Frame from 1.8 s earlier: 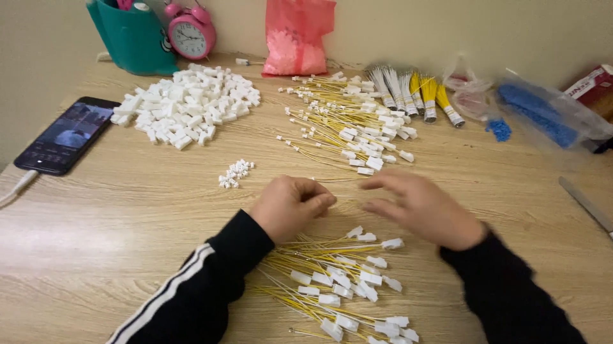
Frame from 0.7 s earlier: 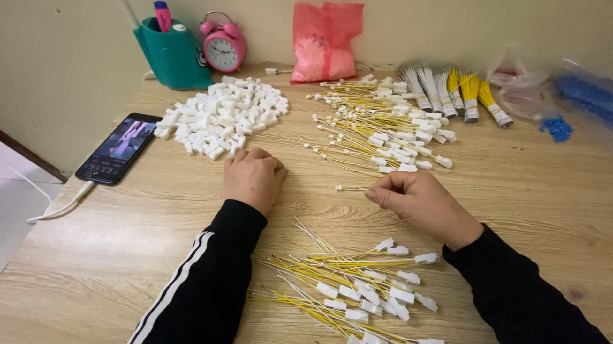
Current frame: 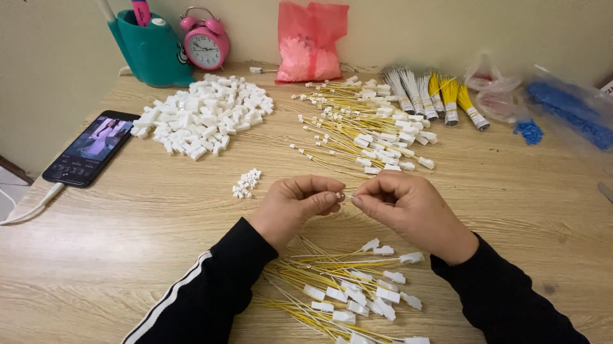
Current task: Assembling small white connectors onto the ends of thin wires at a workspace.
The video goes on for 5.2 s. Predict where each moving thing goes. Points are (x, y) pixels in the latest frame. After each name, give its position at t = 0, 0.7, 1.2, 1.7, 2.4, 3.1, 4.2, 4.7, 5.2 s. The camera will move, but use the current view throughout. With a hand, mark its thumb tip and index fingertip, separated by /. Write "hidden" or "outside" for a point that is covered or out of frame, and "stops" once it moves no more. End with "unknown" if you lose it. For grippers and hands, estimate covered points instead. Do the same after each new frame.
yellow and white wire pair with white plug: (362, 196) (384, 201) (387, 201) (385, 201) (384, 201) (365, 200) (369, 202) (354, 191) (346, 196)
small white connector: (339, 195) (340, 199) (340, 200) (340, 200) (340, 196) (334, 193) (342, 201) (326, 188) (325, 189)
left hand: (336, 198)/(340, 187) (338, 200)/(341, 188) (335, 197)/(342, 191) (336, 198)/(341, 191) (339, 198)/(340, 181) (331, 193)/(332, 179) (338, 202)/(341, 184) (325, 185)/(321, 170) (349, 218)/(354, 205)
right hand: (356, 202)/(354, 201) (360, 200)/(361, 203) (363, 198)/(362, 205) (359, 196)/(362, 208) (356, 204)/(352, 201) (352, 202)/(356, 205) (353, 198)/(356, 205) (360, 220)/(360, 216) (376, 258)/(375, 245)

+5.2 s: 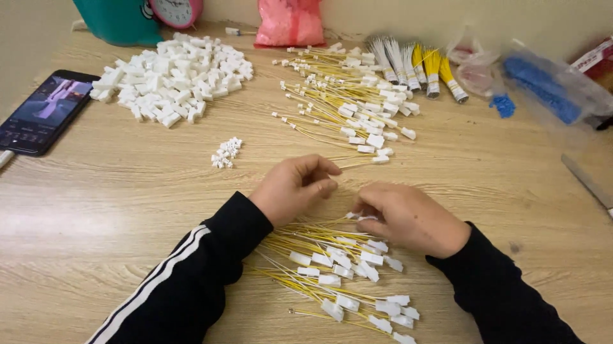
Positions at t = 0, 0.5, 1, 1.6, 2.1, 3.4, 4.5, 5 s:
yellow and white wire pair with white plug: (328, 225) (349, 179) (354, 173) (339, 169) (341, 171) (332, 174) (360, 168) (360, 168)
left hand: (333, 187)/(338, 174) (332, 163)/(344, 181) (335, 186)/(337, 192) (324, 179)/(325, 179) (325, 166)/(324, 165) (257, 144)/(257, 141) (317, 165)/(323, 158) (318, 167)/(321, 156)
right hand: (360, 226)/(358, 214) (383, 180)/(379, 177) (377, 173)/(375, 174) (352, 183)/(343, 171) (331, 164)/(329, 172) (330, 179)/(327, 173) (342, 163)/(339, 168) (342, 164)/(339, 169)

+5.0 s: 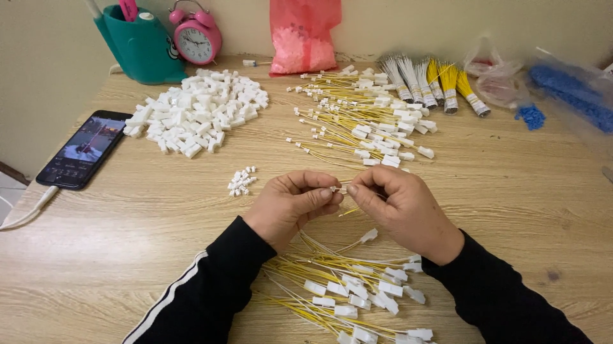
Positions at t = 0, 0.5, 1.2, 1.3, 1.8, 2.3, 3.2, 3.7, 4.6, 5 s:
yellow and white wire pair with white plug: (372, 195) (374, 192) (371, 196) (372, 197) (356, 187) (365, 190) (367, 190) (366, 193) (362, 185) (351, 192)
small white connector: (333, 189) (336, 188) (338, 192) (339, 194) (330, 182) (331, 187) (336, 191) (338, 194) (334, 183) (318, 195)
left hand: (331, 193)/(334, 181) (331, 188)/(335, 180) (333, 191)/(335, 180) (334, 193)/(334, 183) (325, 182)/(324, 170) (326, 186)/(328, 174) (330, 190)/(331, 178) (334, 192)/(335, 181) (334, 181)/(329, 169) (317, 179)/(316, 166)
right hand: (354, 191)/(351, 195) (354, 189)/(355, 197) (348, 193)/(352, 197) (347, 192)/(350, 198) (347, 192)/(341, 198) (348, 191)/(350, 197) (348, 190)/(355, 199) (347, 192)/(353, 203) (349, 189)/(350, 186) (359, 243)/(362, 234)

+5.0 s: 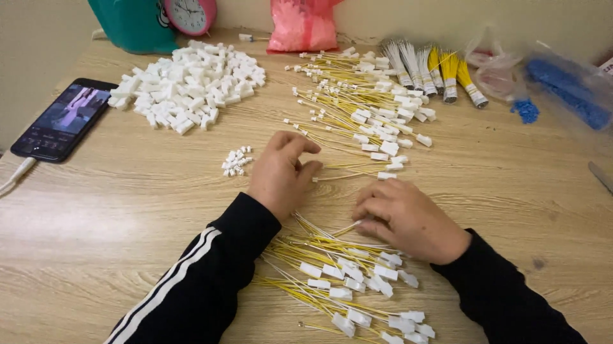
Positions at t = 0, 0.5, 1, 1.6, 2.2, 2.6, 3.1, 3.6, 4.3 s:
yellow and white wire pair with white plug: (335, 233) (355, 219) (375, 199) (400, 181) (355, 153) (345, 146) (332, 147) (329, 159) (320, 183)
left hand: (315, 162)/(315, 149) (328, 185)/(330, 175) (312, 223)/(311, 216) (321, 215)/(308, 203) (290, 198)/(283, 187) (335, 146)/(324, 115) (308, 150)/(304, 164) (302, 155)/(296, 172) (316, 184)/(308, 189)
right hand: (356, 228)/(359, 219) (385, 217)/(378, 215) (401, 184)/(399, 186) (413, 184)/(403, 177) (380, 144)/(373, 144) (376, 147)/(370, 145) (388, 142)/(372, 145) (369, 165)/(363, 166) (319, 184)/(326, 196)

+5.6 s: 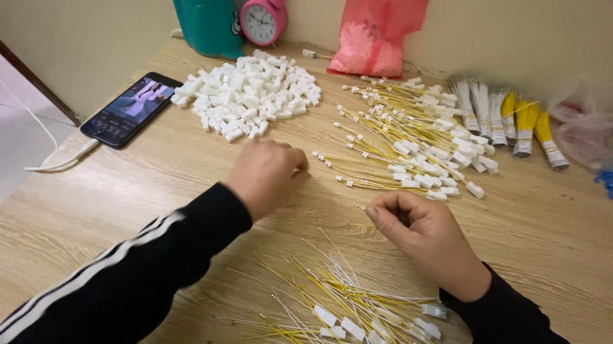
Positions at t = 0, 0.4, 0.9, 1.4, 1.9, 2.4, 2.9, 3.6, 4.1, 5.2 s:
yellow and white wire pair with white plug: (385, 214) (383, 223) (401, 221) (401, 223) (401, 225) stops
small white connector: hidden (347, 212) (359, 208) (359, 208) (361, 212) (359, 213) stops
left hand: (311, 168)/(304, 175) (347, 211)/(344, 206) (352, 209)/(355, 204) (353, 211)/(355, 204) (356, 214)/(356, 208) (354, 215)/(356, 208) (351, 217)/(354, 211) (351, 223)/(352, 206) stops
right hand: (372, 213)/(370, 217) (370, 221)/(369, 222) (384, 219)/(380, 223) (384, 217)/(381, 224) (383, 217)/(383, 230) (381, 221)/(383, 232) (381, 225)/(387, 236) (381, 226)/(387, 238) (380, 230)/(387, 242) (383, 224)/(388, 238)

